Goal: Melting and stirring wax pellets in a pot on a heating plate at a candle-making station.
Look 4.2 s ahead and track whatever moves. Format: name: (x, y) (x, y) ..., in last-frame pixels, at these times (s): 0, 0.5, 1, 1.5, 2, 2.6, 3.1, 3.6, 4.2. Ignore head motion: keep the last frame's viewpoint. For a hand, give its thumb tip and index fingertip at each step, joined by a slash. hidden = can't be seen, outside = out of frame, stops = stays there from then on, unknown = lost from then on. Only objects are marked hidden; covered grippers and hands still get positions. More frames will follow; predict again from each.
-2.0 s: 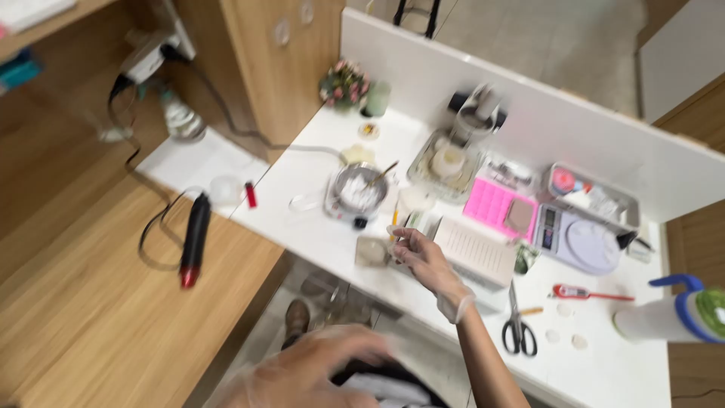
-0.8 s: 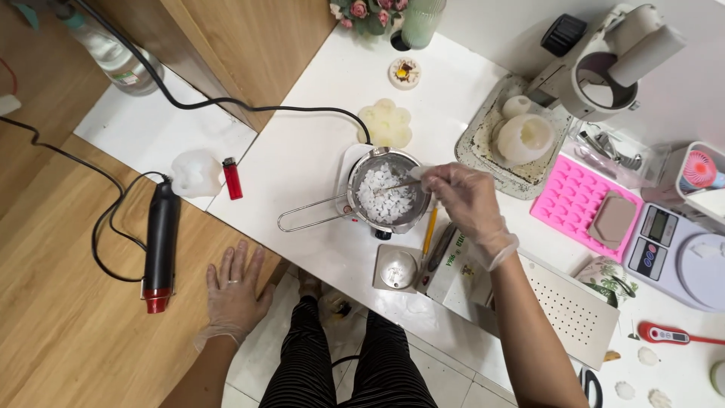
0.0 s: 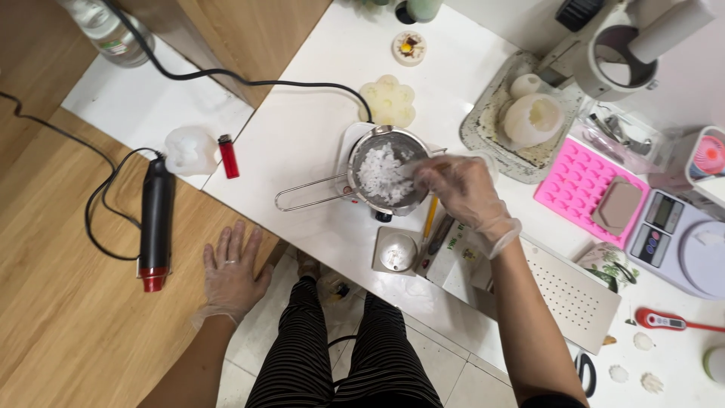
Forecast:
metal stirring spoon with brown handle: (417, 172) (411, 170) (409, 169) (418, 183) (429, 164) (425, 161) (412, 162) (415, 166) (420, 173)
left hand: (269, 270)/(255, 230) (316, 208)/(284, 155) (330, 201)/(325, 167) (329, 204)/(324, 174) (328, 203)/(324, 173) (328, 204)/(325, 176) stops
right hand: (421, 173)/(414, 172) (417, 173)/(409, 167) (407, 174)/(402, 167) (422, 178)/(415, 176) (437, 158)/(436, 160) (432, 153)/(432, 185) (422, 160)/(411, 160) (420, 169)/(412, 163) (426, 170)/(420, 171)

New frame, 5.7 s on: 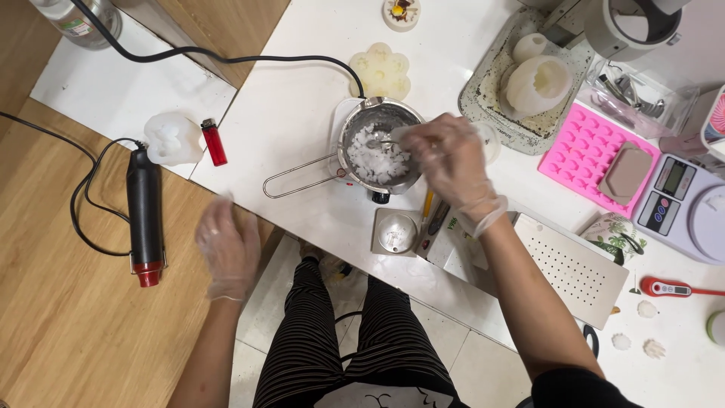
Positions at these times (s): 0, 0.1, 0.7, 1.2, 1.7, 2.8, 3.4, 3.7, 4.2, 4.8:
metal stirring spoon with brown handle: (403, 141) (408, 144) (405, 149) (408, 139) (417, 132) (422, 132) (424, 130) (405, 155) (405, 150) (402, 150)
right hand: (414, 140)/(403, 142) (415, 141)/(408, 140) (409, 144)/(403, 145) (410, 144)/(403, 138) (421, 136)/(416, 134) (424, 130)/(420, 128) (427, 127)/(427, 123) (408, 149)/(401, 149) (410, 147)/(403, 149) (409, 148)/(400, 144)

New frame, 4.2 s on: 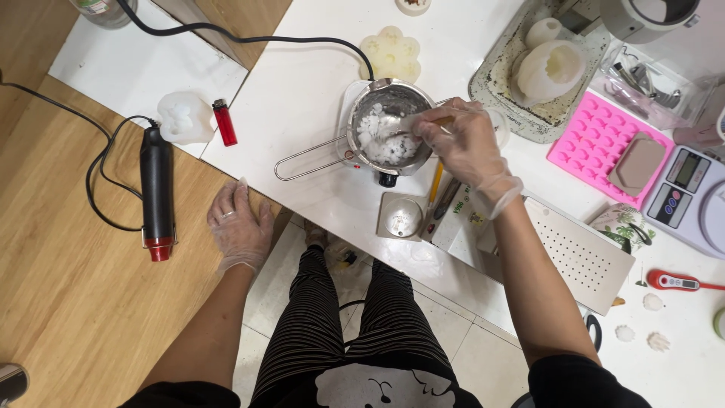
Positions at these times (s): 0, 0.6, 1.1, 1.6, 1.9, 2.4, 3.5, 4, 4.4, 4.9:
metal stirring spoon with brown handle: (415, 129) (412, 129) (414, 117) (434, 109) (419, 129) (416, 126) (426, 121) (426, 119) (426, 120) (424, 125)
right hand: (419, 127)/(413, 128) (418, 127)/(409, 122) (414, 127)/(407, 120) (438, 106)/(438, 108) (423, 124)/(417, 122) (424, 125)/(418, 120) (435, 119)/(429, 118) (431, 118)/(426, 114) (439, 117)/(431, 116) (429, 123)/(420, 119)

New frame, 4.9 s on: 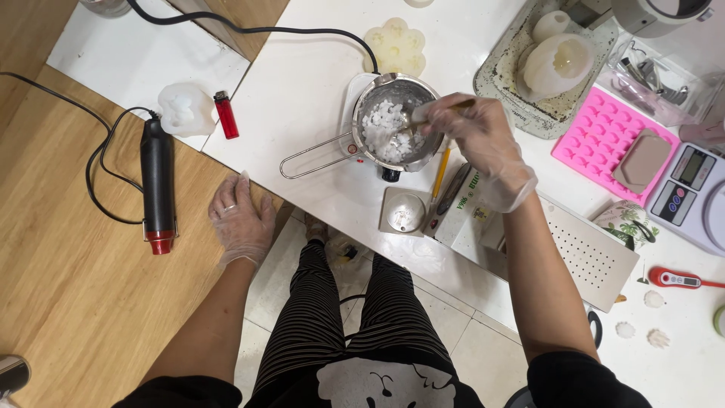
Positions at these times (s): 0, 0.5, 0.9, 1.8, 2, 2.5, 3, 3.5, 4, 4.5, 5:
metal stirring spoon with brown handle: (428, 120) (421, 124) (443, 102) (422, 135) (423, 135) (425, 137) (429, 139) (431, 133) (451, 114) (427, 139) (430, 126)
right hand: (433, 117)/(424, 114) (428, 123)/(425, 120) (447, 99)/(442, 97) (422, 151)/(417, 131) (422, 141)/(420, 127) (424, 143)/(422, 128) (431, 143)/(428, 132) (433, 134)/(433, 133) (472, 108)/(461, 107) (433, 145)/(422, 140) (435, 126)/(428, 120)

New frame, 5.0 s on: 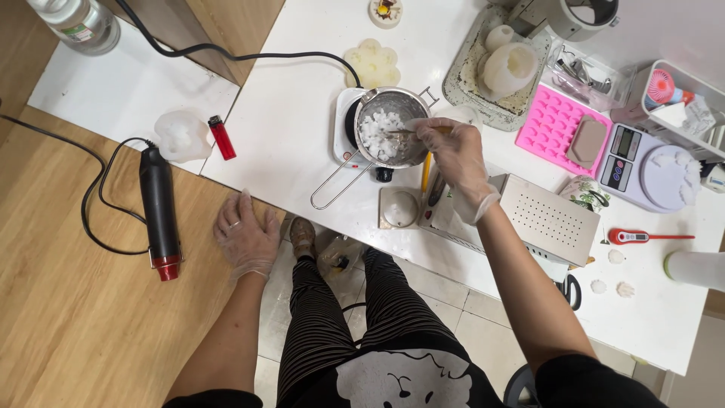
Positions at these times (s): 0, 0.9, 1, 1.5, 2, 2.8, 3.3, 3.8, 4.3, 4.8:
metal stirring spoon with brown handle: (417, 131) (407, 135) (405, 124) (396, 115) (391, 109) (395, 121) (394, 123) (408, 116) (416, 113) (415, 123)
right hand: (421, 131)/(414, 126) (400, 137)/(398, 135) (402, 126)/(399, 122) (399, 115)/(392, 116) (395, 105)/(390, 105) (395, 121)/(390, 129) (391, 123)/(386, 122) (400, 119)/(396, 124) (416, 117)/(409, 114) (418, 128)/(411, 121)

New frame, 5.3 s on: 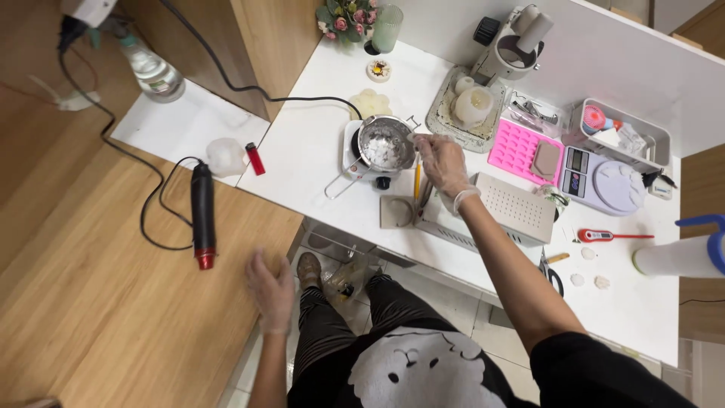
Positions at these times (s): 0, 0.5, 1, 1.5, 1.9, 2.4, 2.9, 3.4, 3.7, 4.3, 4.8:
left hand: (290, 259)/(260, 243) (297, 322)/(284, 308) (303, 294)/(259, 253) (301, 293)/(260, 252) stops
right hand: (419, 139)/(416, 140) (419, 138)/(417, 131) (414, 141)/(412, 136) (413, 148)/(407, 140) (413, 150)/(409, 143) (406, 147)/(402, 138) (397, 146)/(395, 141) (404, 138)/(400, 133) (410, 136)/(407, 134) (416, 145)/(412, 140) (420, 138)/(413, 139)

